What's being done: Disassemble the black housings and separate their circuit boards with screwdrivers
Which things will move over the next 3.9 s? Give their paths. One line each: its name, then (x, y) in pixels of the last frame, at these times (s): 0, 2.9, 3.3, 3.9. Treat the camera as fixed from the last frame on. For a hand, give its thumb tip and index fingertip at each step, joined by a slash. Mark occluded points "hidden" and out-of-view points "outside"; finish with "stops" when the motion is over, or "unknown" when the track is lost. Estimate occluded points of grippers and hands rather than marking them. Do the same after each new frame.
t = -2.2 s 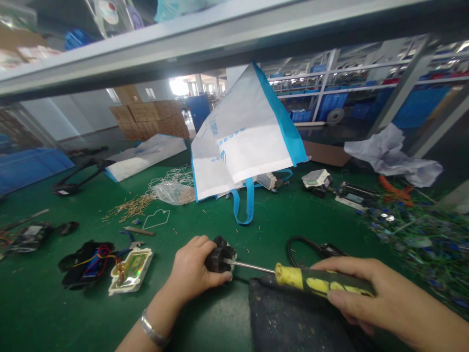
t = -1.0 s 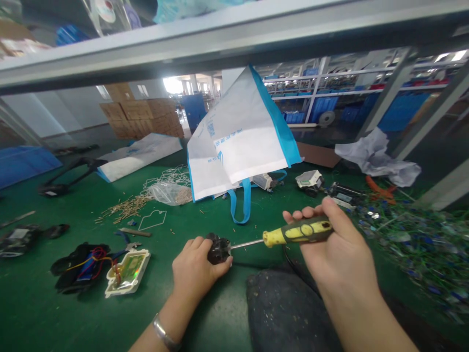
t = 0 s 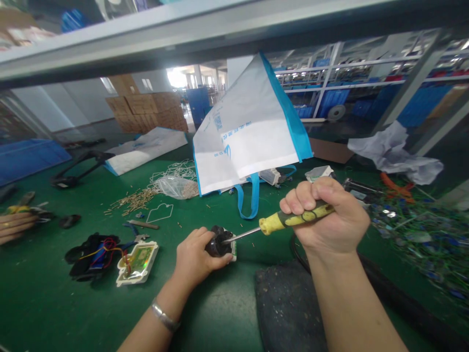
yellow and black screwdriver: (289, 219) hidden (332, 280) (329, 266)
black housing with white cover: (221, 243) (227, 251) (230, 253) (231, 251)
left hand: (228, 252)/(214, 247) (230, 278)/(228, 244) (233, 280)/(229, 244) (234, 279)/(230, 244)

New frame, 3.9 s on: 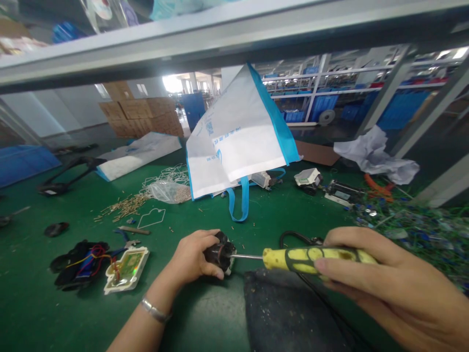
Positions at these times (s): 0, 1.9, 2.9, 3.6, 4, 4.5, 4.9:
yellow and black screwdriver: (300, 260) (303, 249) (310, 247) (315, 255) stops
black housing with white cover: (221, 253) (221, 250) (225, 251) (232, 258) stops
left hand: (223, 280)/(220, 246) (225, 270)/(219, 243) (230, 274)/(223, 248) (239, 272)/(246, 254) (236, 269)/(242, 252) (237, 269)/(242, 252) (238, 267)/(244, 243)
right hand: (327, 272)/(305, 259) (320, 246)/(316, 232) (327, 243)/(325, 234) (338, 254)/(327, 249) (331, 241)/(320, 234) (328, 241)/(324, 245) (327, 247)/(323, 250)

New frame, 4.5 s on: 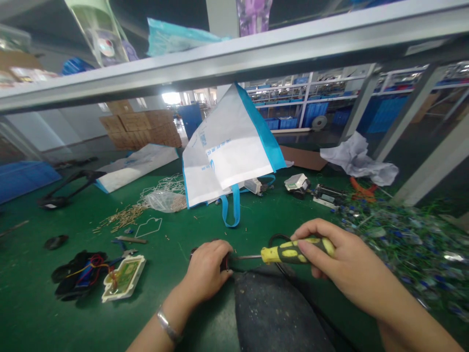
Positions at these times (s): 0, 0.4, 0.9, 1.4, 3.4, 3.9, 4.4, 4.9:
yellow and black screwdriver: (287, 252) (287, 253) (285, 241) (279, 244) hidden hidden hidden (293, 243)
black housing with white cover: (226, 261) (225, 259) (220, 260) (212, 257) (213, 260) (213, 260) (211, 261) (213, 264)
left hand: (227, 272)/(232, 255) (229, 269)/(234, 246) (221, 272)/(228, 249) (215, 267)/(219, 241) unknown
right hand: (297, 238)/(296, 242) (296, 243)/(295, 247) (295, 227)/(296, 229) (295, 239)/(290, 227) unknown

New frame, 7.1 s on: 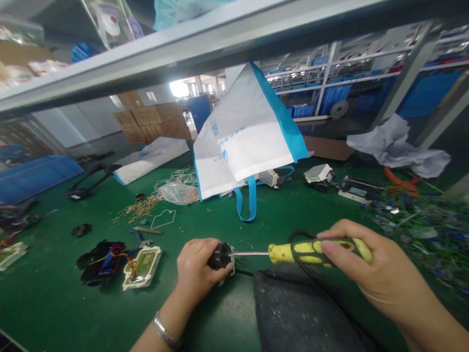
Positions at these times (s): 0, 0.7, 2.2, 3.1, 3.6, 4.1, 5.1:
yellow and black screwdriver: (304, 252) (295, 243) (268, 218) (320, 300) (315, 296) (308, 286) (314, 296)
black housing with white cover: (221, 259) (220, 258) (218, 258) (233, 269) stops
left hand: (230, 260)/(222, 247) (228, 254)/(219, 243) (219, 252)/(214, 241) (235, 277)/(235, 255) (236, 281)/(235, 253) (238, 279)/(234, 252) (244, 281)/(235, 253)
right hand: (318, 239)/(319, 245) (319, 220)/(321, 229) (285, 189)/(293, 196) (333, 323)/(326, 320) (333, 310)/(323, 310) (364, 309)/(314, 283) (320, 298)/(311, 293)

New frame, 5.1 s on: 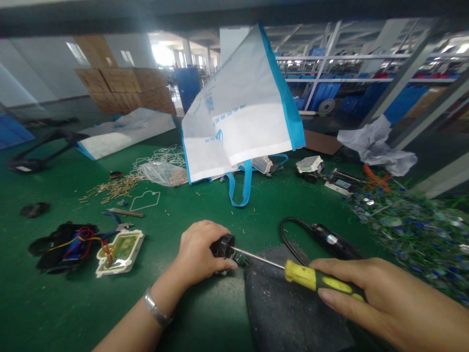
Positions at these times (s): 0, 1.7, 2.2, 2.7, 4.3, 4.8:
yellow and black screwdriver: (311, 279) (306, 292) (306, 298) (290, 275) hidden hidden
black housing with white cover: (223, 251) (219, 251) (219, 250) (210, 246) hidden hidden
left hand: (238, 265)/(229, 237) (228, 262)/(225, 236) (232, 268)/(227, 237) (223, 253)/(218, 229) unknown
right hand: (319, 281)/(308, 276) (325, 309)/(302, 284) (320, 322)/(296, 284) (325, 299)/(291, 268) unknown

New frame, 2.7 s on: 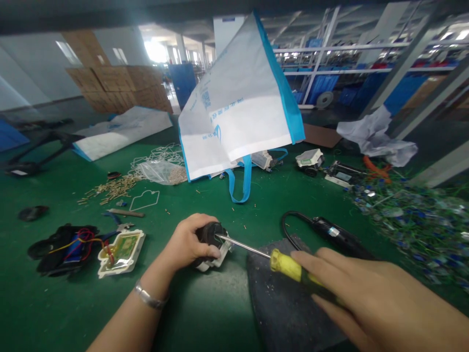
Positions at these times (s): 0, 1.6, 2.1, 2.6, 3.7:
yellow and black screwdriver: (293, 269) hidden hidden (242, 220) (242, 220)
black housing with white cover: (213, 242) hidden hidden (220, 236) (215, 238)

